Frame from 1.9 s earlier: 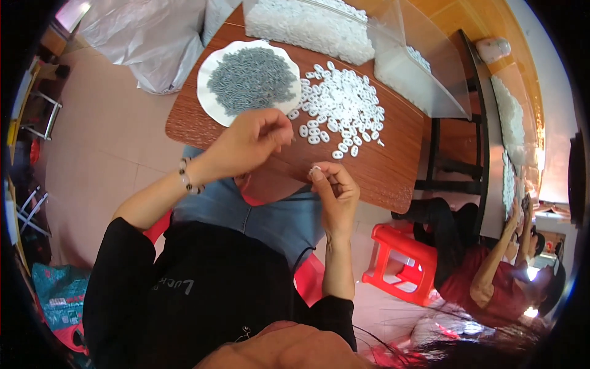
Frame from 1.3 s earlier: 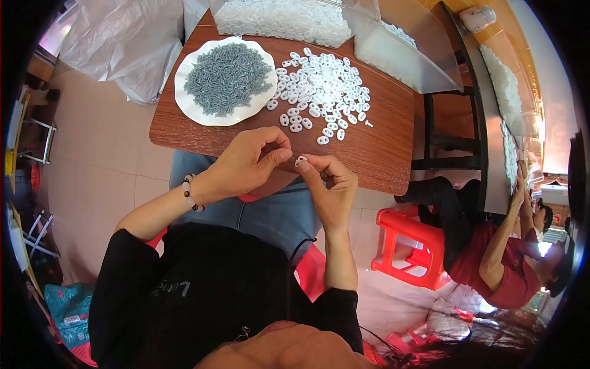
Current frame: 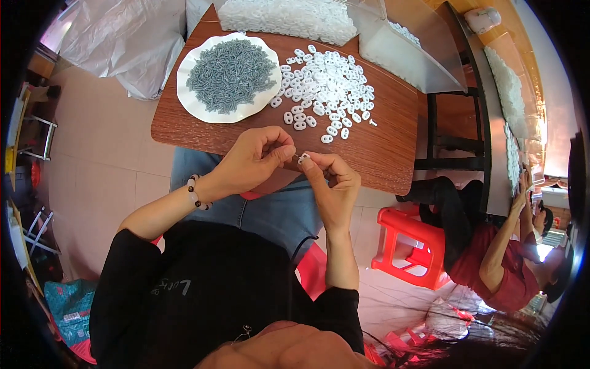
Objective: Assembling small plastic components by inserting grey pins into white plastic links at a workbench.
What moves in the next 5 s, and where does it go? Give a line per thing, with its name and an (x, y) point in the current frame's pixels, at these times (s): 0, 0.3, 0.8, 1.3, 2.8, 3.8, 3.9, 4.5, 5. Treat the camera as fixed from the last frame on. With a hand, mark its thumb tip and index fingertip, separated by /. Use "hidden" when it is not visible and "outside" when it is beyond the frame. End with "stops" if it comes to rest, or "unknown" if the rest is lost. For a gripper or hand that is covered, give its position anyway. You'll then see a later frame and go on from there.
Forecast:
white plastic link: (304, 159) (302, 159) (302, 159) (298, 161) (348, 153) (333, 151) (332, 151) (317, 156) (316, 155)
grey pin: (298, 156) (297, 157) (298, 158) (295, 159) (342, 148) (328, 147) (327, 147) (311, 154) (311, 153)
white plastic link: hidden hidden hidden hidden hidden (299, 134) (300, 136) (303, 147) (304, 149)
left hand: (296, 149)/(291, 154) (294, 154)/(291, 157) (295, 155)/(291, 158) (292, 157)/(289, 159) (302, 134)/(303, 118) (295, 130)/(298, 132) (296, 130)/(299, 133) (295, 141)/(300, 144) (296, 144)/(301, 144)
right hand: (306, 162)/(306, 157) (305, 162)/(305, 157) (304, 163)/(304, 158) (302, 165)/(301, 158) (347, 158)/(349, 150) (337, 155)/(337, 148) (336, 155)/(335, 148) (322, 158)/(321, 153) (321, 158)/(321, 152)

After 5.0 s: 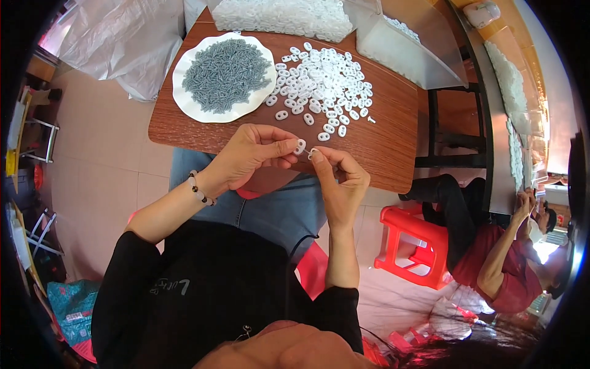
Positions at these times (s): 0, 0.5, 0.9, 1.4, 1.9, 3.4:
white plastic link: (313, 153) (306, 157) (304, 168) (303, 177) (301, 183) (316, 156)
white plastic link: (300, 147) (301, 154) (299, 165) (300, 175) (299, 180) (314, 154)
left hand: (291, 142)/(297, 142) (297, 151)/(302, 154) (295, 161)/(295, 172) (297, 171)/(292, 182) (294, 178)/(296, 183) (308, 148)/(314, 160)
right hand: (318, 156)/(317, 150) (309, 160)/(311, 152) (297, 177)/(301, 148) (292, 192)/(291, 156) (290, 193)/(292, 162) (325, 170)/(311, 137)

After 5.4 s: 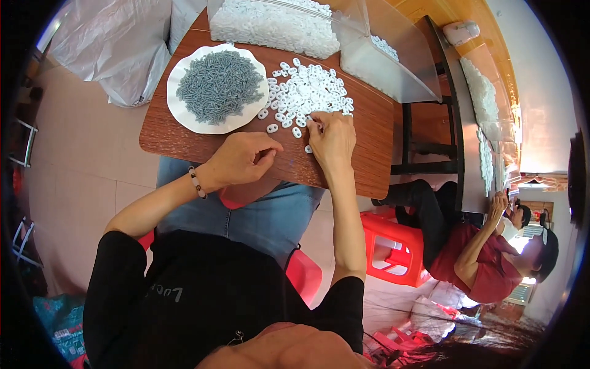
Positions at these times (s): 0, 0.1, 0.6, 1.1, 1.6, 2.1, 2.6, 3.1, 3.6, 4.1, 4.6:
white plastic link: hidden hidden hidden (327, 107) (337, 160) (325, 161) (290, 151) (297, 165) stops
left hand: (273, 155)/(280, 150) (273, 156)/(280, 151) (273, 158)/(280, 154) (266, 155)/(272, 151) (225, 98)/(224, 88) (223, 83)/(220, 81) (260, 116)/(259, 122) (288, 158)/(285, 163) stops
right hand: (312, 122)/(316, 117) (311, 122)/(315, 117) (312, 121)/(315, 116) (328, 112)/(329, 110) (337, 160)/(335, 161) (326, 161)/(326, 160) (291, 154)/(288, 145) (299, 169)/(299, 162) stops

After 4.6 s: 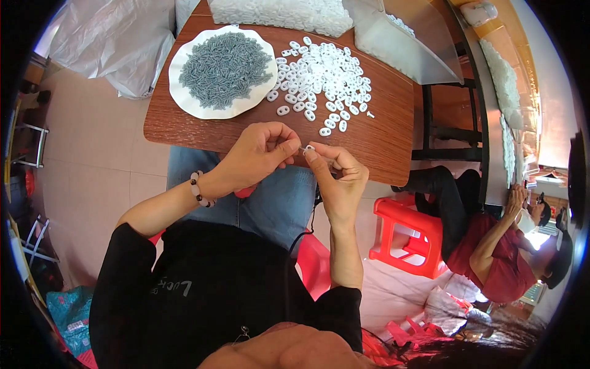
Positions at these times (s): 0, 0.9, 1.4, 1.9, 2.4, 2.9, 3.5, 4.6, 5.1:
white plastic link: (309, 149) (307, 150) (306, 152) (307, 150) (313, 150) (308, 154) (304, 153) (338, 151) (339, 153)
grey pin: (303, 148) (302, 149) (304, 148) (305, 148) (307, 147) (304, 151) hidden (334, 147) (335, 148)
white plastic link: (299, 106) (299, 106) (299, 106) (299, 106) (299, 106) (299, 106) (299, 106) hidden (308, 129)
left hand: (299, 143)/(297, 150) (298, 146)/(296, 153) (299, 149)/(298, 154) (300, 146)/(300, 150) (296, 141)/(300, 148) (300, 147)/(301, 150) (299, 147)/(300, 150) (299, 113)/(298, 104) (302, 125)/(304, 129)
right hand: (310, 155)/(312, 147) (308, 154)/(309, 148) (307, 157)/(309, 150) (309, 155)/(309, 147) (317, 153)/(314, 146) (314, 155)/(311, 149) (308, 156)/(307, 151) (343, 153)/(342, 147) (345, 154)/(342, 149)

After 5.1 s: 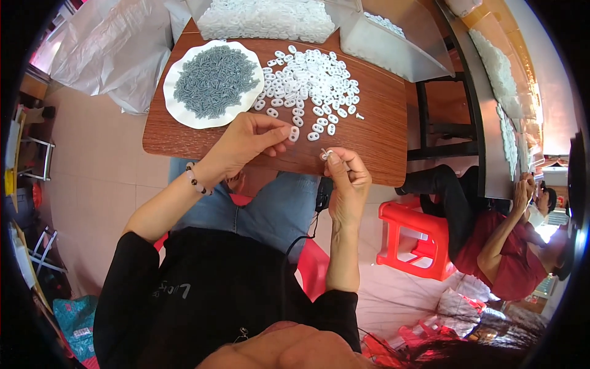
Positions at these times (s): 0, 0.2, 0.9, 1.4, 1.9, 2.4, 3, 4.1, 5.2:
white plastic link: (326, 155) (319, 157) (336, 148) (328, 156) (318, 157) (307, 158) (301, 159) stops
grey pin: (323, 150) (314, 153) (335, 143) (326, 151) (315, 153) (303, 154) (296, 159) stops
white plastic link: (294, 134) (291, 150) (300, 148) (295, 146) (295, 154) (295, 169) (290, 163) (287, 155) (289, 149)
left hand: (288, 131)/(291, 135) (291, 138)/(295, 144) (300, 148)/(313, 142) (296, 149)/(307, 144) (291, 154)/(300, 152) (293, 173)/(301, 164) (288, 168)/(295, 157) (285, 155)/(289, 148) (281, 148)/(291, 146)
right hand: (332, 156)/(329, 152) (324, 157)/(322, 153) (341, 151)/(335, 148) (334, 158)/(330, 155) (324, 158)/(322, 154) (315, 158)/(311, 155) (307, 159)/(302, 154) (306, 158)/(303, 155) (310, 161)/(308, 158)

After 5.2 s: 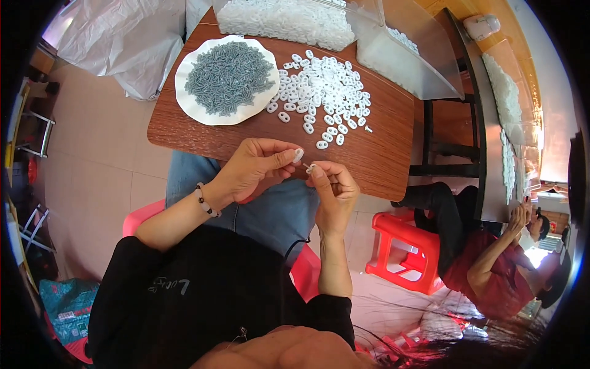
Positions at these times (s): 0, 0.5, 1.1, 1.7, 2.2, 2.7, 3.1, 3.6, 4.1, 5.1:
white plastic link: (311, 169) (312, 170) (310, 169) (305, 177) (303, 184) (302, 196) (302, 197) (305, 188) (304, 189) (308, 178)
white plastic link: (298, 155) (298, 159) (300, 163) (299, 174) (299, 179) (299, 192) (299, 193) (303, 185) (303, 187) (308, 176)
left hand: (290, 153)/(300, 153) (291, 157)/(299, 155) (293, 160)/(300, 157) (291, 175)/(296, 175) (297, 184)/(294, 186) (296, 195)/(293, 198) (299, 193)/(292, 200) (300, 183)/(297, 193) (299, 184)/(298, 194) (303, 176)/(306, 185)
right hand: (318, 170)/(316, 166) (315, 172)/(318, 169) (314, 170)/(316, 168) (302, 180)/(308, 176) (298, 190)/(307, 183) (295, 209)/(294, 169) (296, 213)/(290, 174) (300, 200)/(295, 171) (294, 196)/(294, 173) (302, 176)/(301, 165)

